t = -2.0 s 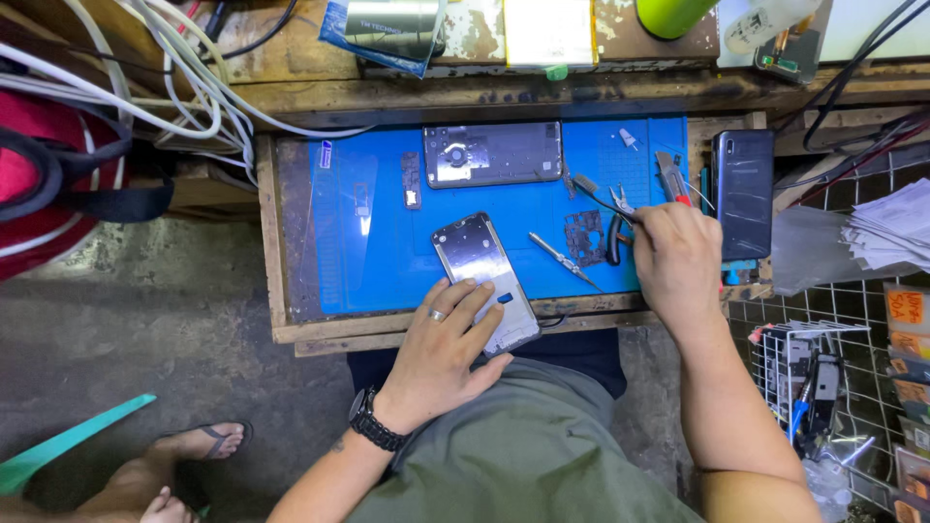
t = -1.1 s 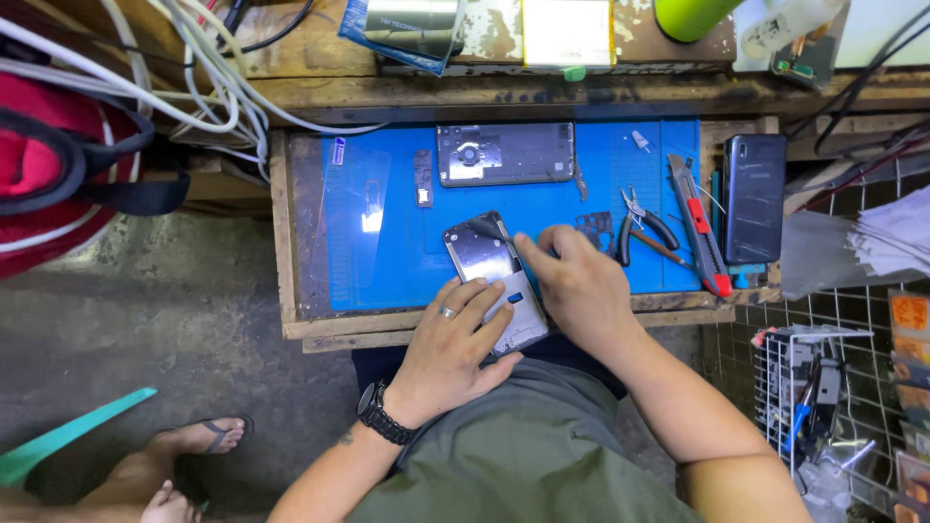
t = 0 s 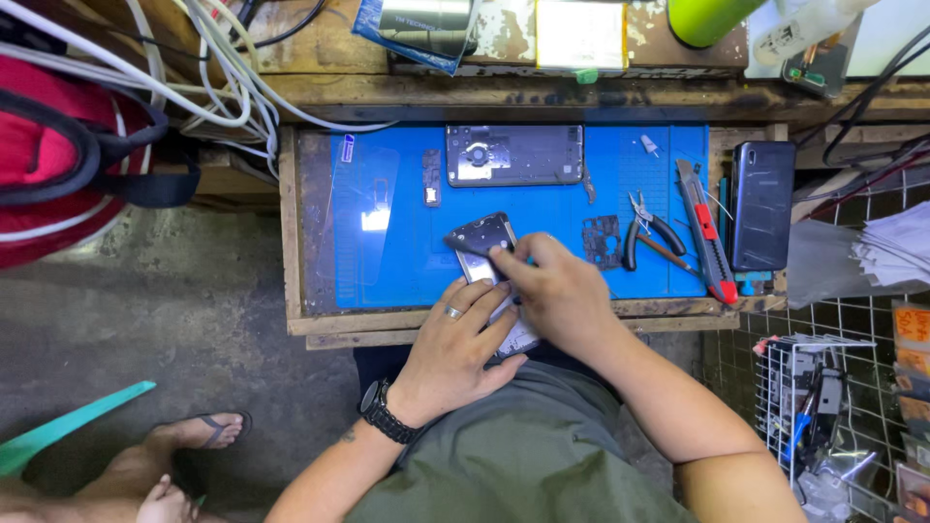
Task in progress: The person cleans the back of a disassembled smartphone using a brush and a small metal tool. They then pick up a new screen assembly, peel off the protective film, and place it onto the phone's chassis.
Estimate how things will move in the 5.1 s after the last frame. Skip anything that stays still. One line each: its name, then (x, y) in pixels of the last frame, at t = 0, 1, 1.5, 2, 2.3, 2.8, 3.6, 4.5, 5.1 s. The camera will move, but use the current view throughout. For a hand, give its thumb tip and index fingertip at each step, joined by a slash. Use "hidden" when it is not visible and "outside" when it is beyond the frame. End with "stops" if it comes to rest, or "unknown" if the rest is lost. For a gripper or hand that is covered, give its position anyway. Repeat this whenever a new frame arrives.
black and orange brush: (500, 259) (628, 213) (687, 227) stops
brown-handled scraper tool: (661, 250) hidden hidden (669, 243) (599, 241) (527, 239) (526, 245) (510, 237) (512, 237)
left hand: (518, 362)/(513, 311) (519, 370)/(513, 310) (501, 371)/(506, 319) (516, 376)/(507, 299) (516, 372)/(506, 301) (510, 368)/(502, 303) stops
right hand: (532, 275)/(502, 242) (631, 228)/(632, 200) (643, 260)/(644, 241) (675, 252)/(679, 244) (579, 243)/(581, 221) (509, 241)/(502, 225) (503, 245)/(497, 233) (512, 256)/(492, 243) (510, 252)/(491, 237)

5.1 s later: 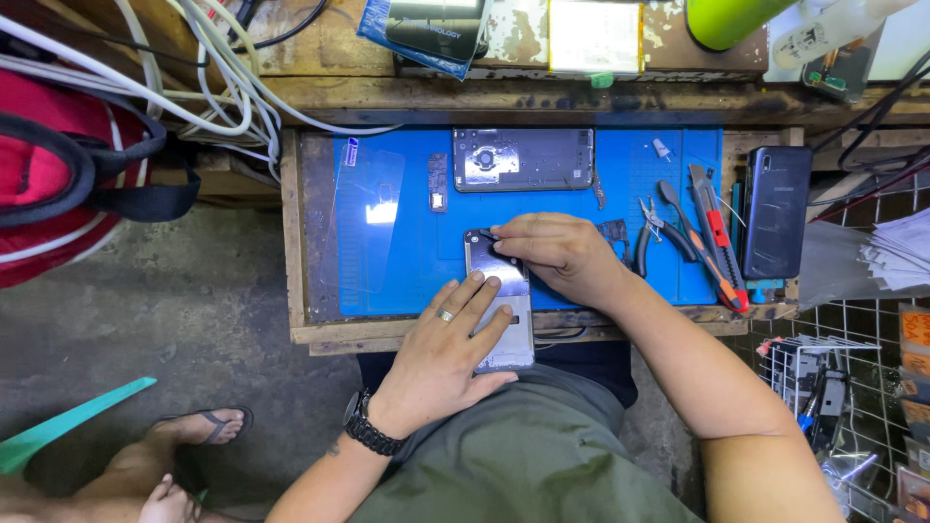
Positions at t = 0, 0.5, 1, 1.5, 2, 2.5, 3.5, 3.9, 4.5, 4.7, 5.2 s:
black and orange brush: (693, 237) (693, 237) (693, 237) (693, 237) (693, 237) (694, 235) (692, 242) (710, 235) (527, 251) (528, 249) (605, 234)
brown-handled scraper tool: (520, 245) (520, 245) (516, 244) (514, 246) (509, 248) (676, 246) (684, 252) stops
right hand: (518, 261)/(498, 245) (526, 257)/(503, 244) (519, 255)/(498, 242) (513, 253)/(491, 242) (508, 257)/(488, 249) (670, 249)/(677, 216) (694, 252)/(700, 227) (716, 243)/(719, 222) (534, 259)/(508, 230) (540, 259)/(513, 227) (606, 254)/(592, 219)

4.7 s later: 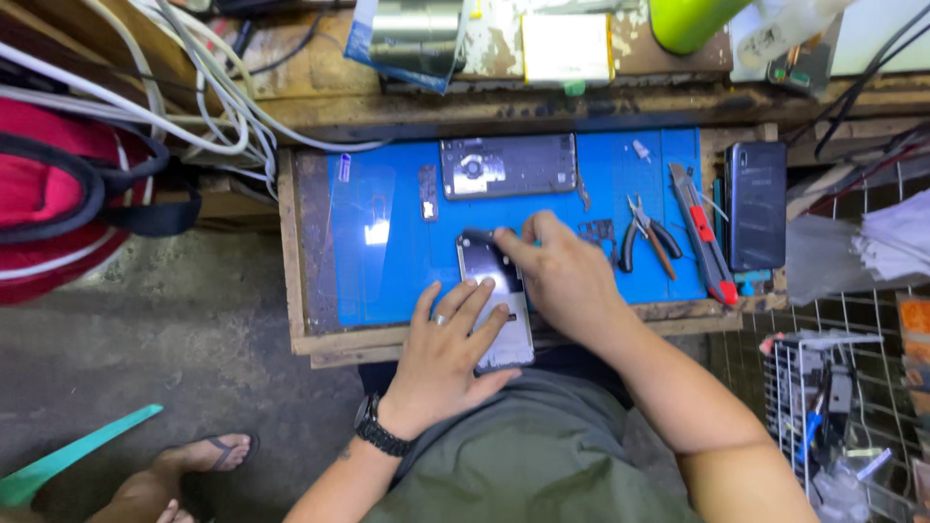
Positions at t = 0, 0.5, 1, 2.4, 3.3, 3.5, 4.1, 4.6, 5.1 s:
black and orange brush: (514, 253) (586, 236) (677, 236) stops
silver precision knife: (584, 274) (584, 274) (583, 275) (508, 273) (514, 270) (517, 271) (549, 273) (544, 271) (553, 266)
right hand: (527, 262)/(499, 233) (591, 255)/(574, 222) (592, 290)/(595, 262) (488, 272)/(489, 257) (492, 265)/(500, 254) (495, 265)/(501, 255) (530, 265)/(532, 251) (522, 263)/(526, 251) (531, 253)/(536, 254)

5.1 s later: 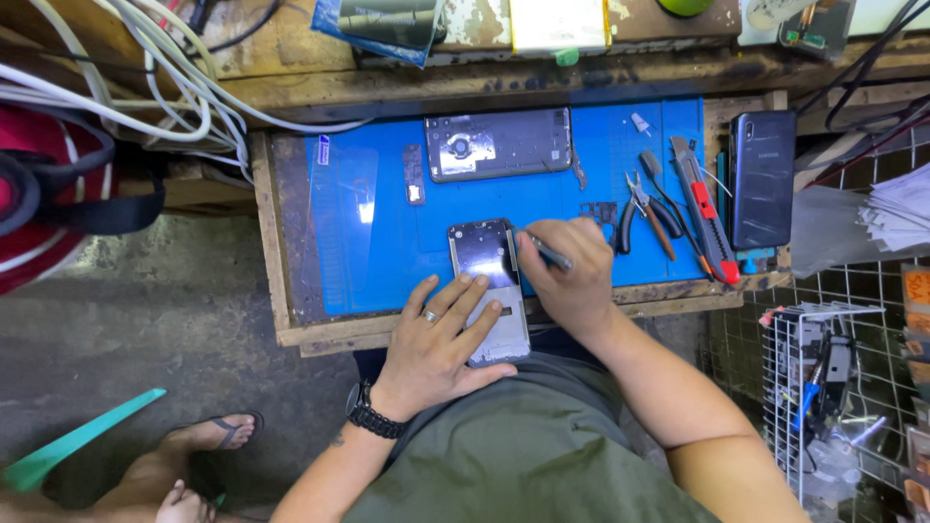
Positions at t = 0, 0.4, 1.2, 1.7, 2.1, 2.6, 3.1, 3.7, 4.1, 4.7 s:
silver and black phone chassis: (488, 292) (488, 292) (491, 291) (491, 293) (492, 293) (493, 291) (508, 289) (518, 279) stops
silver precision knife: (543, 250) (555, 228) (553, 263) (562, 302) (570, 344) (592, 389) (605, 354) (611, 357) stops
left hand: (511, 369)/(495, 304) (514, 369)/(496, 305) (515, 367)/(497, 306) (515, 368)/(498, 306) (517, 368)/(498, 306) (519, 364)/(500, 305) (551, 353)/(527, 305) (578, 344)/(546, 316) stops
right hand: (521, 236)/(526, 237) (530, 218)/(546, 238) (531, 245)/(549, 268) (541, 283)/(558, 306) (548, 325)/(565, 346) (565, 365)/(582, 378) (580, 341)/(591, 327) (586, 341)/(598, 329) (586, 343)/(600, 332) (589, 343)/(603, 334)

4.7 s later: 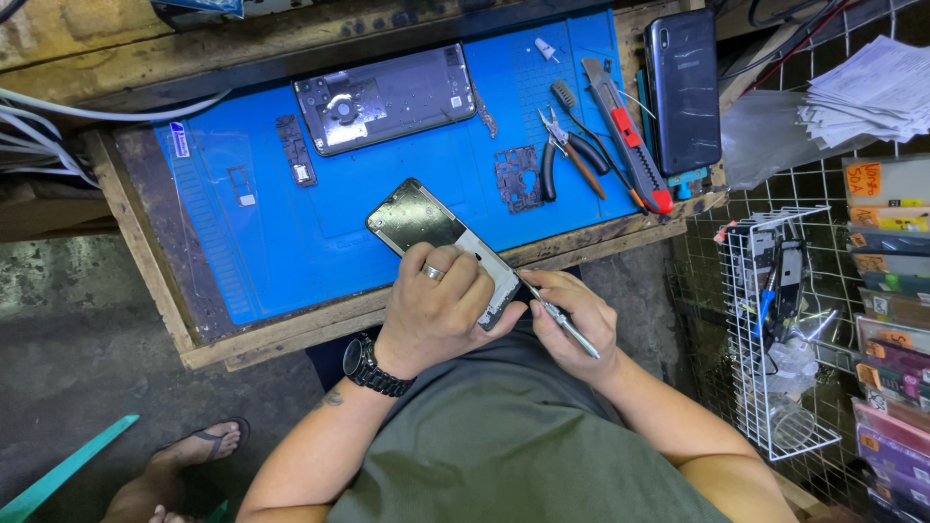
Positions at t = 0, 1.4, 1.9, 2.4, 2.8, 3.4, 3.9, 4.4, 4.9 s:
silver precision knife: (561, 318) (529, 289) (503, 265) (481, 244) (455, 220) (508, 269) (554, 312) (557, 321) (549, 316)
right hand: (533, 303)/(544, 291) (502, 272)/(508, 266) (479, 250)/(478, 241) (456, 230)/(455, 222) (433, 212)/(433, 203) (487, 256)/(486, 248) (528, 299)/(534, 289) (528, 302)/(539, 296) (517, 298)/(531, 292)

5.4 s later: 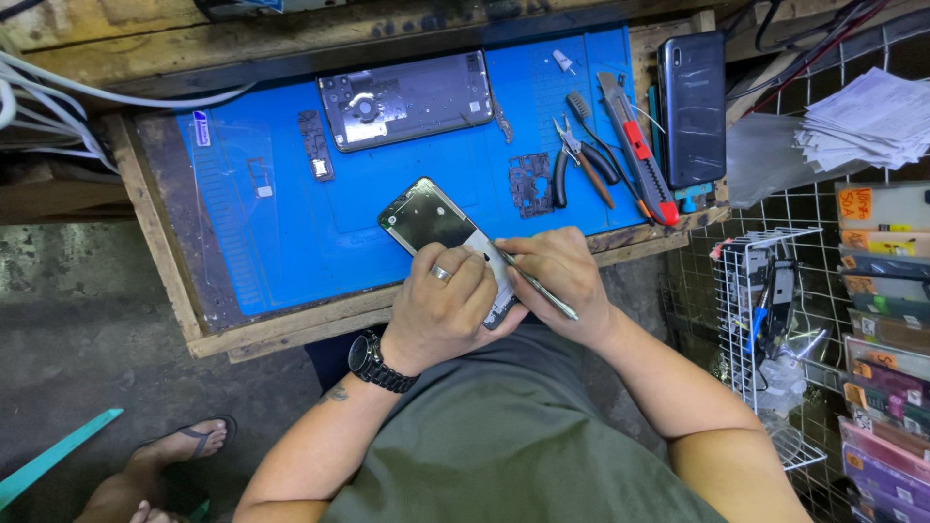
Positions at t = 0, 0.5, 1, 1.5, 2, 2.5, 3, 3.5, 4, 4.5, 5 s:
silver precision knife: (541, 288) (515, 261) (482, 225) (486, 227) (541, 284) (575, 323) (568, 328) (595, 297) (617, 213) (591, 224) (578, 212)
left hand: (520, 302)/(489, 283) (519, 308)/(490, 279) (520, 305)/(483, 285) (520, 305)/(483, 285) (517, 304)/(487, 282) (518, 300)/(483, 280) (522, 303)/(485, 281) (521, 304)/(486, 283) (522, 320)/(485, 267) (469, 325)/(474, 247) (477, 309)/(484, 226)
right hand: (510, 271)/(519, 269) (489, 244)/(492, 238) (457, 215)/(461, 208) (461, 218)/(463, 211) (516, 273)/(518, 264) (550, 311)/(554, 299) (543, 309)/(551, 302) (559, 275)/(566, 263) (621, 195)/(607, 163) (594, 211)/(578, 188) (598, 162)/(596, 137)

